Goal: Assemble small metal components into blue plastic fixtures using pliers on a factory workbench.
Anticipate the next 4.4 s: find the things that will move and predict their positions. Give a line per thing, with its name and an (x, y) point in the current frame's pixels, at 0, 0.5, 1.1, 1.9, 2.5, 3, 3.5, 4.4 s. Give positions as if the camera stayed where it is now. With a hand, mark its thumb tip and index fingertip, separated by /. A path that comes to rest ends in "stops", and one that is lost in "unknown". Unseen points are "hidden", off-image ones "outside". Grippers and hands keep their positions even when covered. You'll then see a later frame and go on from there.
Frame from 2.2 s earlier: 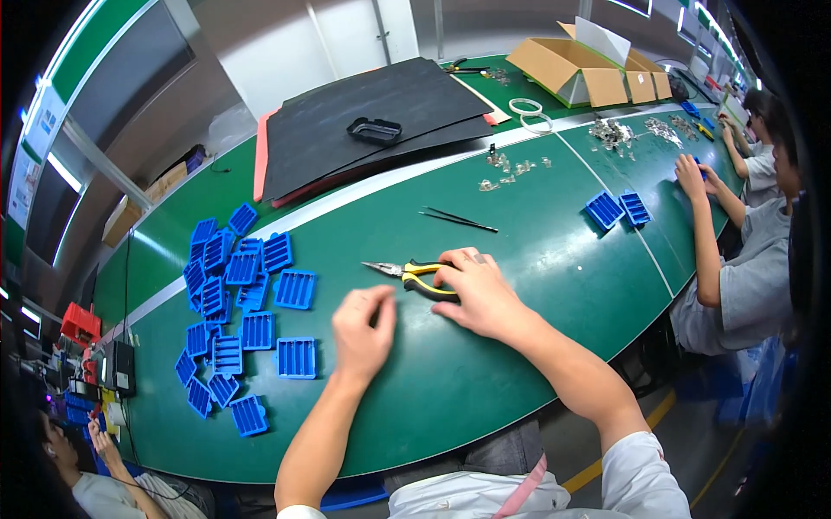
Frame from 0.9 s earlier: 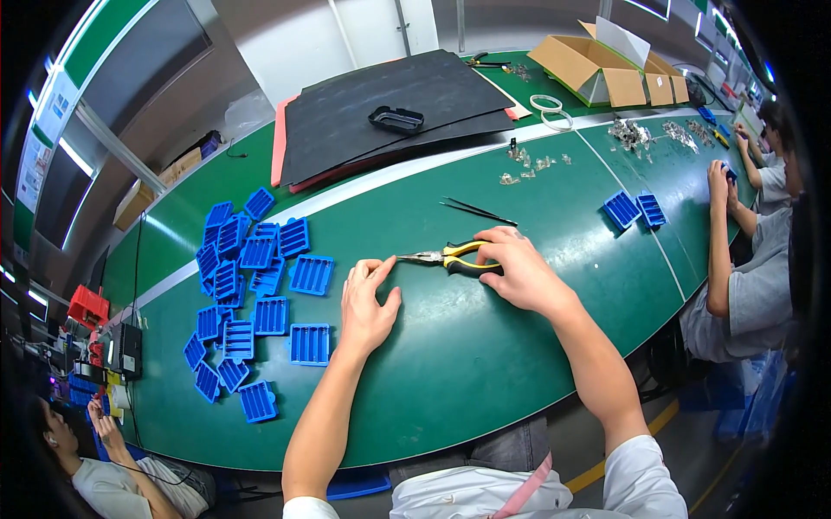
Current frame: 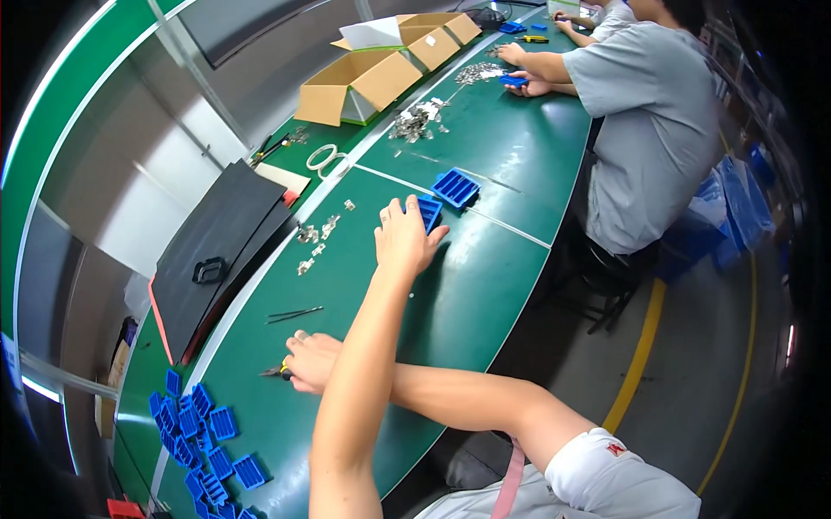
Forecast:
yellow and black needle-nose pliers: (284, 371) (315, 399) (368, 440) (387, 482) (390, 479) (383, 480) (383, 479) (379, 485)
blue plastic battery holder: (426, 214) (304, 351) (291, 453) (300, 474) stops
left hand: (438, 233)/(409, 200) (324, 365)/(304, 301) (312, 450)/(288, 427) (326, 472)/(316, 453) (325, 468)/(309, 454) (321, 467)/(305, 457) (321, 467)/(304, 458) (327, 465)/(305, 449)
right hand: (300, 379)/(305, 366) (299, 359)/(286, 333) (386, 456)/(368, 449) (401, 499)/(392, 490) (404, 496)/(399, 486) (394, 497)/(391, 489) (397, 495)/(393, 493) (395, 502)/(385, 495)

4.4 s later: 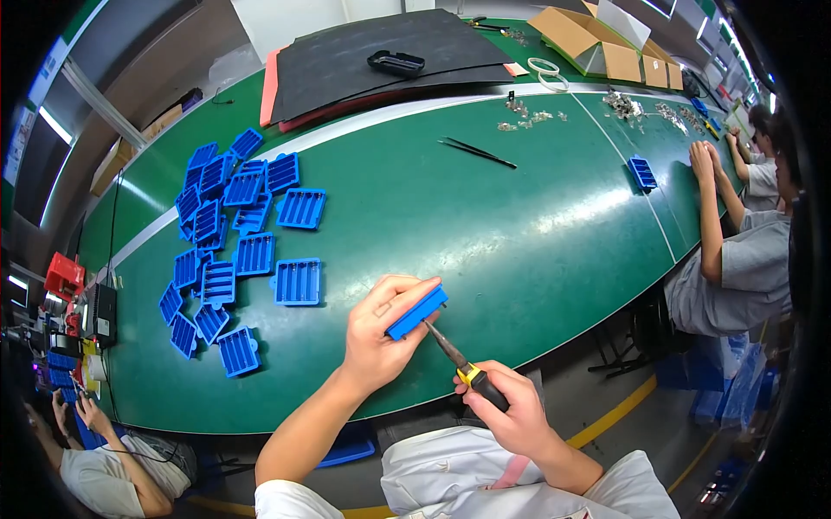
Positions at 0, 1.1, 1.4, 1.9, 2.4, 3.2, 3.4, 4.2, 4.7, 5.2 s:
yellow and black needle-nose pliers: (466, 370) (452, 385) (452, 384) (452, 384) (457, 384) (482, 374) (486, 369) (464, 378) stops
blue plastic battery holder: (418, 313) (418, 312) (419, 312) (419, 313) (423, 315) (401, 298) (397, 293) (406, 312) stops
right hand: (472, 397)/(466, 384) (463, 411)/(456, 402) (461, 411)/(453, 399) (460, 410)/(452, 398) (459, 414)/(463, 404) (485, 401)/(474, 403) (483, 395)/(471, 395) (463, 406)/(459, 394) stops

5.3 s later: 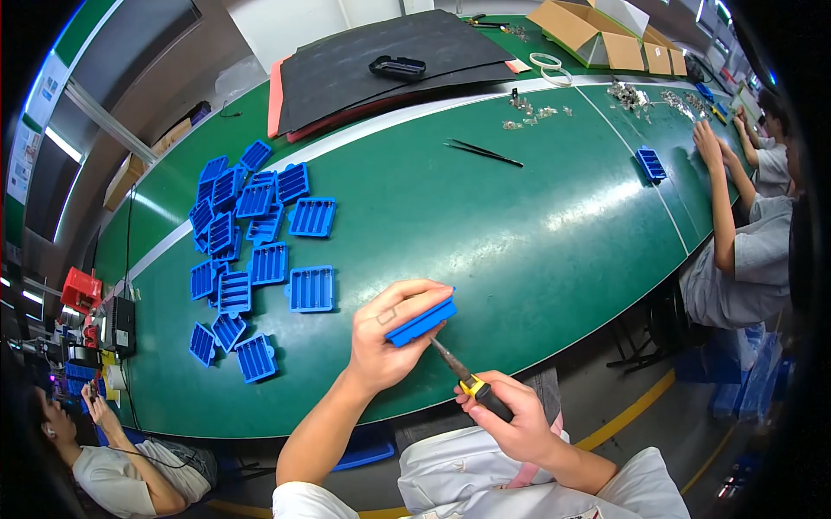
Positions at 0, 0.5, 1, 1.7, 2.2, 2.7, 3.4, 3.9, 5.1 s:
yellow and black needle-nose pliers: (470, 381) (481, 374) (483, 374) (538, 275) stops
blue plastic battery holder: (422, 320) (423, 320) (427, 321) (434, 374) (467, 462) (440, 419) (444, 421) (442, 420) (464, 422)
left hand: (440, 325)/(449, 293) (442, 323)/(451, 290) (443, 323)/(454, 293) (415, 370)/(416, 346) (421, 464)/(445, 427) (434, 420)/(422, 404) (428, 437)/(418, 401) (419, 433)/(427, 412) (441, 429)/(449, 409)
right hand: (475, 409)/(469, 402) (480, 402)/(476, 394) (480, 402)/(478, 392) (525, 363)/(528, 325) (494, 460)/(481, 442) (452, 433)/(450, 395) (439, 435)/(440, 405) (438, 431)/(437, 411) (466, 420)/(458, 414)

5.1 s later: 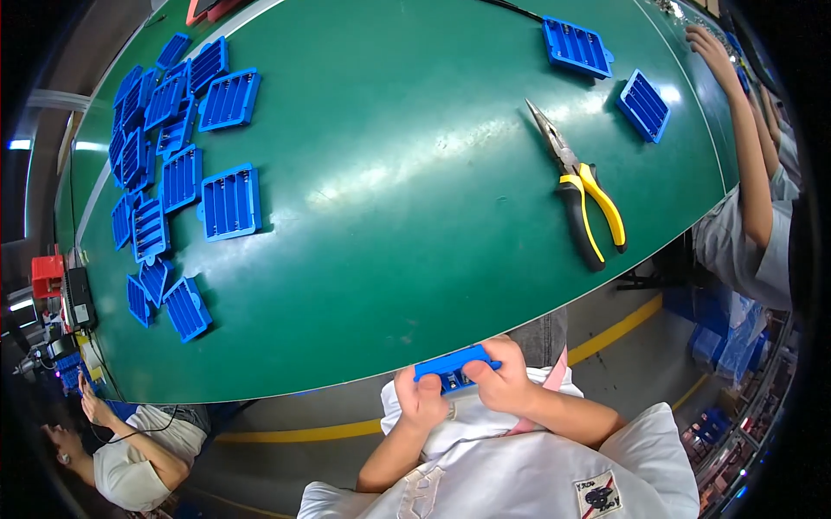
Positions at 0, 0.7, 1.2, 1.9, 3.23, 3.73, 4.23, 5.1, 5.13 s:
blue plastic battery holder: (456, 368) (461, 384) (477, 397) (463, 387) (465, 354) (469, 370) (471, 369) (481, 401) (481, 405)
left hand: (426, 382)/(435, 344) (428, 386)/(437, 359) (442, 385)/(449, 378) (481, 400)/(471, 375) (444, 382)/(437, 329) (433, 393)/(452, 341) (447, 379)/(457, 353) (449, 393)/(460, 377) (449, 398)/(457, 383)
right hand: (458, 371)/(448, 358) (463, 370)/(452, 359) (473, 371)/(472, 389) (557, 349)/(502, 320) (469, 379)/(457, 331) (477, 367)/(460, 352) (474, 369)/(465, 350) (484, 376)/(470, 361) (485, 379)/(471, 366)

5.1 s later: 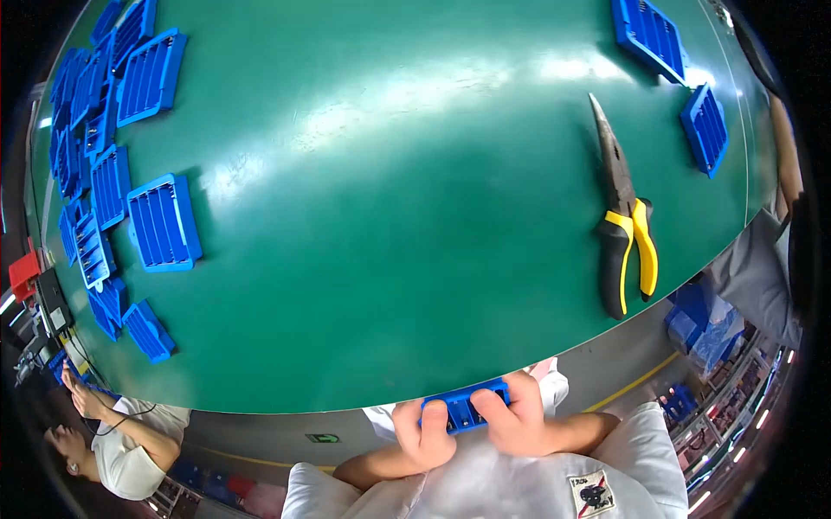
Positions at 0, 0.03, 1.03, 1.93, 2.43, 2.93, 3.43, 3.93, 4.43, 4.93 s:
yellow and black needle-nose pliers: (626, 215) (626, 215) (626, 215) (663, 352) (597, 356) (568, 365) (495, 396) (488, 404) (486, 397) (485, 416)
blue plastic battery holder: (465, 406) (465, 410) (97, 194) (55, 201) stops
blue plastic battery holder: (648, 36) (648, 36) (648, 36) (648, 59) (390, 347) (341, 296) (324, 324) (346, 340) (341, 340) (350, 339)
left hand: (434, 408)/(445, 387) (433, 413)/(442, 393) (76, 197)/(75, 188) (637, 106)/outside (390, 334)/(306, 314) (395, 278)/(406, 221) (381, 293)/(388, 258) (395, 298)/(407, 269) (392, 300)/(398, 270) (399, 300)/(400, 264)
right hand: (472, 395)/(458, 376) (472, 398)/(458, 381) (579, 272)/(622, 248) (614, 367)/(602, 365) (528, 337)/(502, 345) (535, 358)/(516, 353) (487, 390)/(465, 361) (483, 396)/(458, 383) (476, 388)/(466, 387) (479, 407)/(463, 401)

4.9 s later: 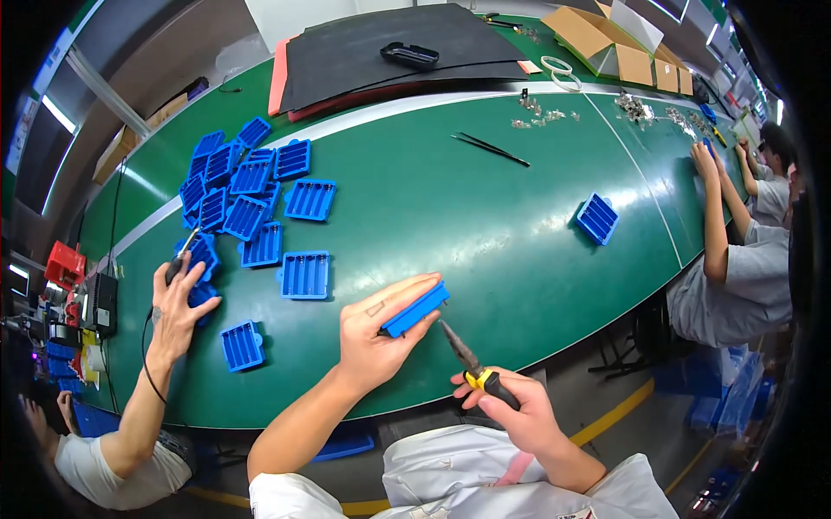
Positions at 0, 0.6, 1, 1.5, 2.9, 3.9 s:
yellow and black needle-nose pliers: (479, 376) (468, 375) (470, 380) (453, 392) (456, 380) (486, 379)
right hand: (479, 401)/(469, 400) (468, 400)/(460, 401) (470, 405)/(465, 409) (457, 418)/(446, 417) (461, 409)/(456, 408) (482, 407)/(474, 408)

